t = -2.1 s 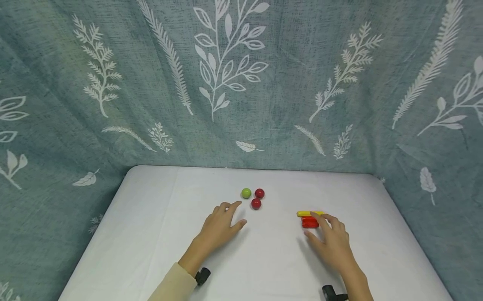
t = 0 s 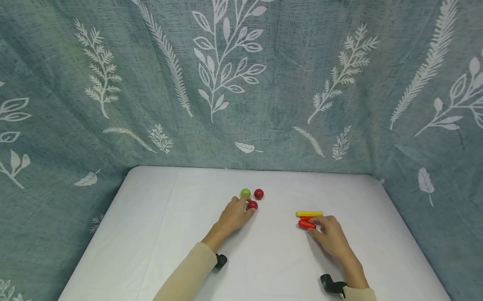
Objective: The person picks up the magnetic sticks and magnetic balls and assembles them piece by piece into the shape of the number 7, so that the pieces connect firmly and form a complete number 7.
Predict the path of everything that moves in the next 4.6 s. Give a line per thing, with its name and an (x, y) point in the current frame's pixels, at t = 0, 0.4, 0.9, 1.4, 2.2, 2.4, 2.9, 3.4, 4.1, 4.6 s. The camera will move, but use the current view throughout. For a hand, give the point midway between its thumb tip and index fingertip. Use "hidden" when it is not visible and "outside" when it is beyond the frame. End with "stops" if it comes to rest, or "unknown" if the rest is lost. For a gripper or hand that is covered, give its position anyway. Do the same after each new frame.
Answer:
red magnetic ball: (253, 206) (235, 208) (208, 213) (200, 215) stops
short red magnetic stick: (307, 225) (283, 218) (255, 213) (239, 213) (217, 214) (215, 215) stops
left hand: (257, 202) (240, 206) (216, 209) (208, 211) stops
right hand: (312, 223) (288, 217) (262, 212) (245, 212) (226, 212) (223, 213) (221, 214) (229, 211) (251, 206) (263, 192)

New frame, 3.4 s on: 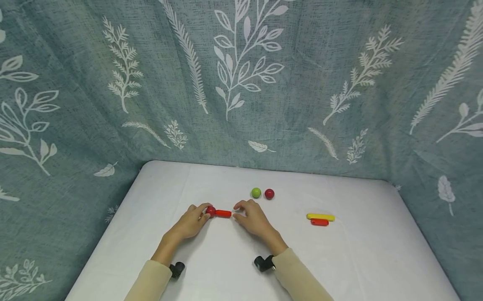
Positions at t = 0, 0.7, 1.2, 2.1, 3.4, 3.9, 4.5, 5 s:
red magnetic ball: (269, 194) (269, 194) (269, 194) (269, 193) (244, 211) (237, 215) stops
right hand: (240, 209) (262, 205) (275, 192) (274, 192) (249, 208) (243, 212) (244, 212) (266, 214)

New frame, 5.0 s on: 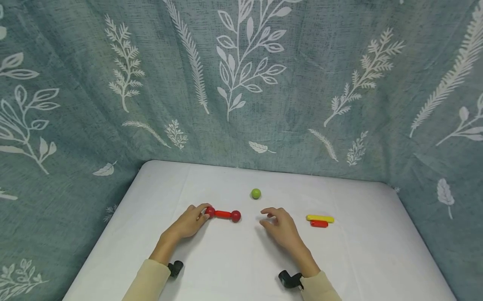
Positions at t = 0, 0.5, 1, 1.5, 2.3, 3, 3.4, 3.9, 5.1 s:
short red magnetic stick: (319, 224) (319, 224) (320, 224) (319, 225) (304, 225) (256, 233) (230, 242) (215, 249) (209, 256)
right hand: (266, 215) (299, 217) (322, 221) (323, 223) (308, 223) (261, 231) (237, 239) (222, 246) (220, 250)

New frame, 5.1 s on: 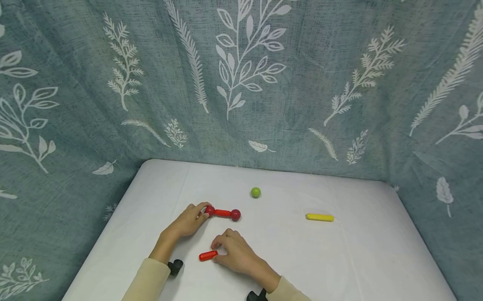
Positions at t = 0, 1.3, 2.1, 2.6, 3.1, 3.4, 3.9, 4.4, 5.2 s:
long yellow magnetic stick: (320, 217) (320, 217) (320, 217) (319, 217) (319, 216) (318, 217) (309, 213) (288, 221) (251, 228)
right hand: (220, 249) (282, 227) (317, 219) (319, 213) (316, 214) (316, 213) (309, 209) (290, 210) (258, 219)

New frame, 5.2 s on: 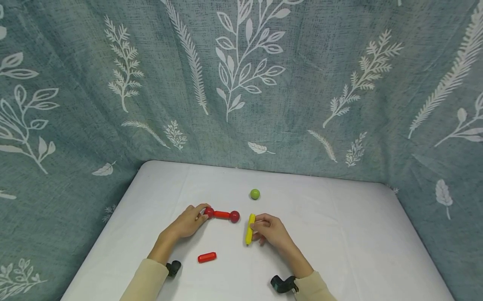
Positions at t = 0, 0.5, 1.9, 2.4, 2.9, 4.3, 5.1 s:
long yellow magnetic stick: (250, 230) (235, 237) (226, 233) stops
left hand: (217, 210) (217, 210) (214, 209) (217, 246) (217, 253) (225, 254) (251, 194)
right hand: (257, 220) (243, 228) (236, 226) stops

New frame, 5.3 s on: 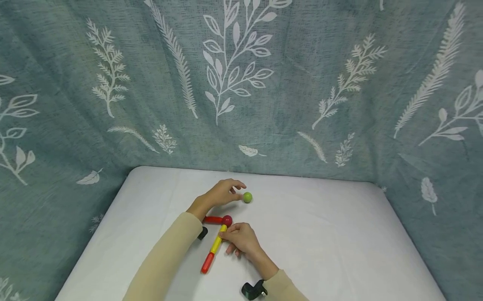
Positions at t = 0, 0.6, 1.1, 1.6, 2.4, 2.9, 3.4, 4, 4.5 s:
green magnetic ball: (247, 197) (247, 197) (244, 194) (225, 214) (199, 265) (196, 277) stops
left hand: (250, 192) (253, 195) (250, 194) (232, 213) (207, 262) (204, 275) (206, 275) (206, 222) (212, 214)

